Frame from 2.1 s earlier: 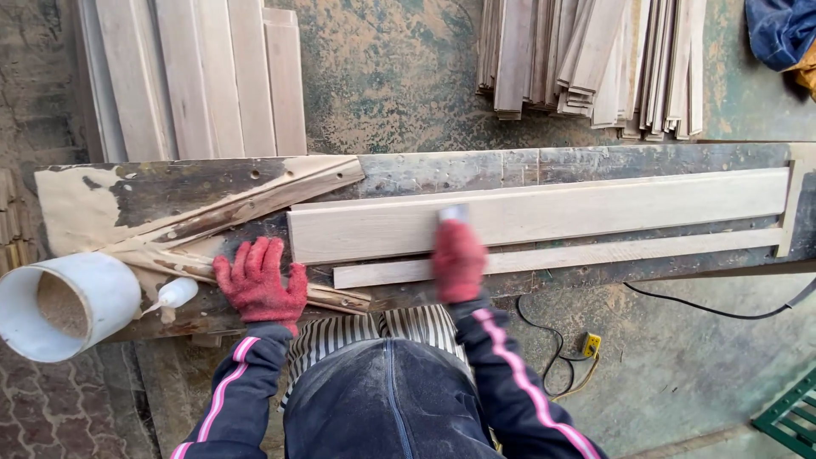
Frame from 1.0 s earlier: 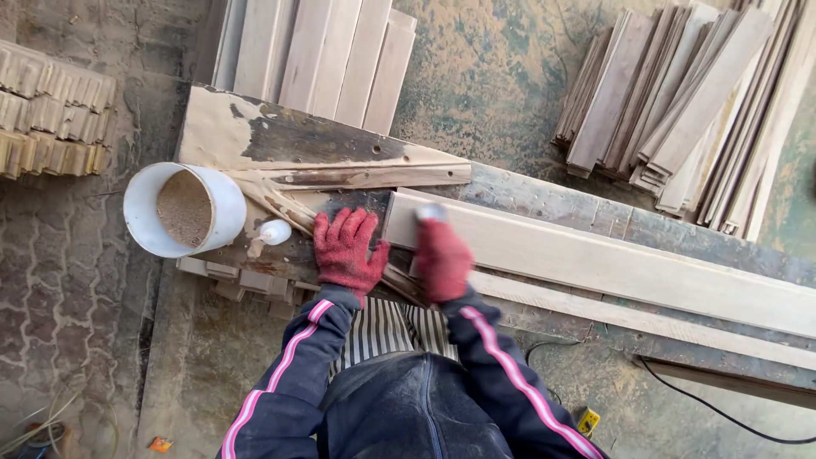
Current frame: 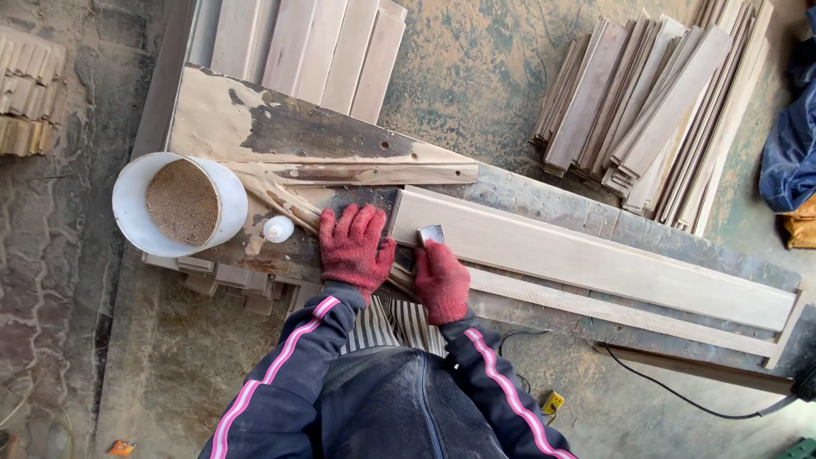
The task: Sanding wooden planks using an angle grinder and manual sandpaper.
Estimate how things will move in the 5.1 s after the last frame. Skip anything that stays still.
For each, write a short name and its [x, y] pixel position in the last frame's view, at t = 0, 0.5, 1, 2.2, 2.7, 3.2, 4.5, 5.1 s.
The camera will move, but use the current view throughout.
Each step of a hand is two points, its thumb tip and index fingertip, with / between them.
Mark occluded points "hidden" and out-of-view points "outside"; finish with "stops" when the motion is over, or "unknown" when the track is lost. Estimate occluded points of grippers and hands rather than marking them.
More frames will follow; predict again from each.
long pale wooden plank: [599, 261] [599, 261] [599, 261] [599, 261] [599, 261] [599, 261] [652, 293] [649, 300]
small grey piece of sandpaper: [431, 235] [433, 238] [475, 245] [414, 204] [602, 232] [452, 223] [437, 235] [543, 310]
left hand: [386, 236]/[385, 208] [386, 235]/[386, 207] [386, 238]/[385, 209] [377, 237]/[377, 215] [382, 237]/[381, 214] [382, 237]/[379, 220] [374, 201]/[448, 206] [381, 211]/[454, 203]
right hand: [425, 246]/[430, 249] [430, 248]/[433, 249] [475, 257]/[476, 261] [408, 219]/[417, 224] [589, 232]/[589, 240] [453, 242]/[454, 243] [415, 275]/[432, 248] [527, 327]/[527, 313]

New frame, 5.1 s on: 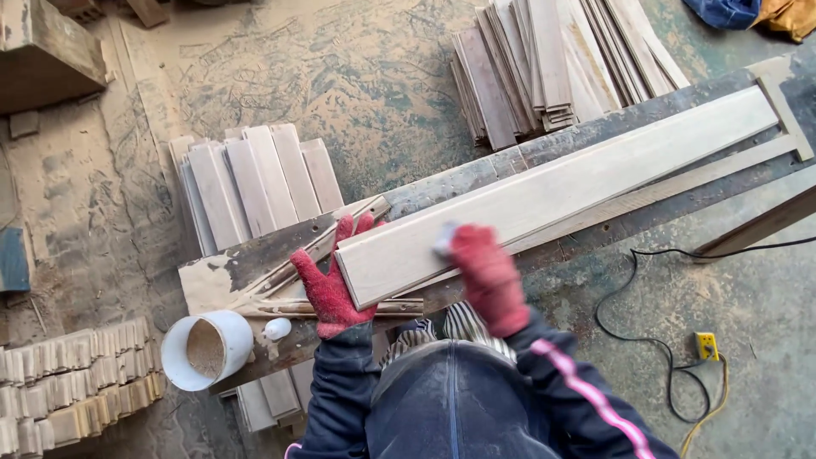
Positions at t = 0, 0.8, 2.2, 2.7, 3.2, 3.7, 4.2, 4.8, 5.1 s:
small grey piece of sandpaper: [445, 241] [360, 278] [346, 289] [358, 261] [345, 248] [346, 246] [351, 247] [450, 218] [496, 204]
right hand: [444, 260]/[437, 251] [385, 300]/[370, 276] [360, 326]/[353, 279] [366, 317]/[371, 254] [335, 320]/[333, 260] [340, 306]/[346, 247] [352, 306]/[360, 244] [456, 243]/[464, 195] [480, 220]/[497, 176]

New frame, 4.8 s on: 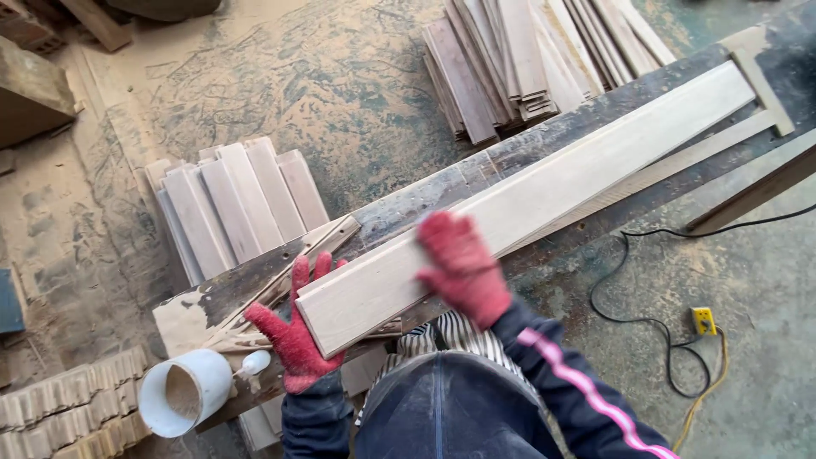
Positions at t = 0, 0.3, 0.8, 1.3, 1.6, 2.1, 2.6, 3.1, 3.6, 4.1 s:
long pale wooden plank: [546, 194] [543, 193] [546, 186] [545, 191] [539, 197] [552, 185] [532, 189] [530, 201] [522, 204] [534, 194]
small grey piece of sandpaper: [407, 252] [455, 232] [529, 201] [549, 198] [484, 212] [481, 223] [560, 163] [645, 122] [712, 75] [573, 184]
left hand: [247, 319]/[301, 262] [252, 315]/[301, 261] [248, 310]/[301, 257] [249, 308]/[305, 259] [308, 304]/[307, 255] [244, 326]/[309, 247] [470, 297]/[427, 242] [446, 268]/[435, 265] [444, 253]/[424, 243] [465, 264]/[425, 253]
right hand: [420, 274]/[422, 224] [444, 246]/[457, 198] [508, 243]/[515, 203] [525, 231]/[542, 198] [478, 248]/[479, 213] [501, 283]/[485, 215] [557, 215]/[563, 170] [629, 153]/[629, 119] [679, 111]/[679, 66] [607, 225]/[598, 177]

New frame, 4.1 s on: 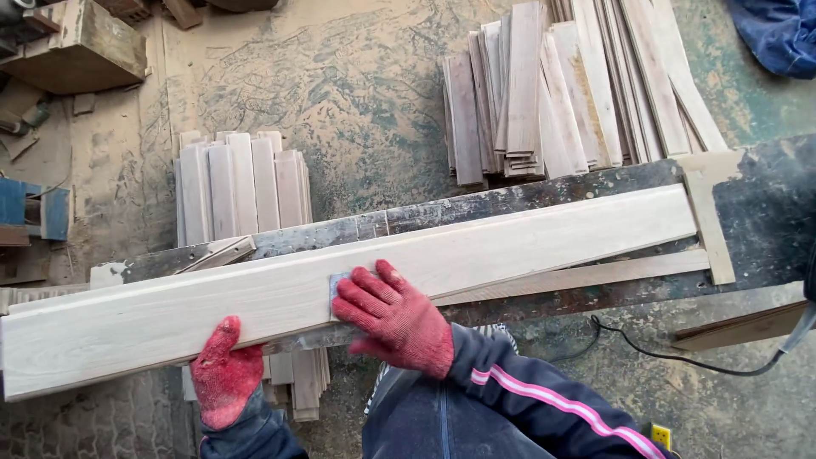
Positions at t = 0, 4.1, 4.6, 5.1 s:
long pale wooden plank: [370, 278] hidden hidden [370, 315]
small grey piece of sandpaper: [339, 292] [671, 189] [636, 224] [608, 208]
right hand: [371, 339]/[358, 294] [657, 204]/[664, 188] [635, 249]/[631, 223] [597, 248]/[597, 216]

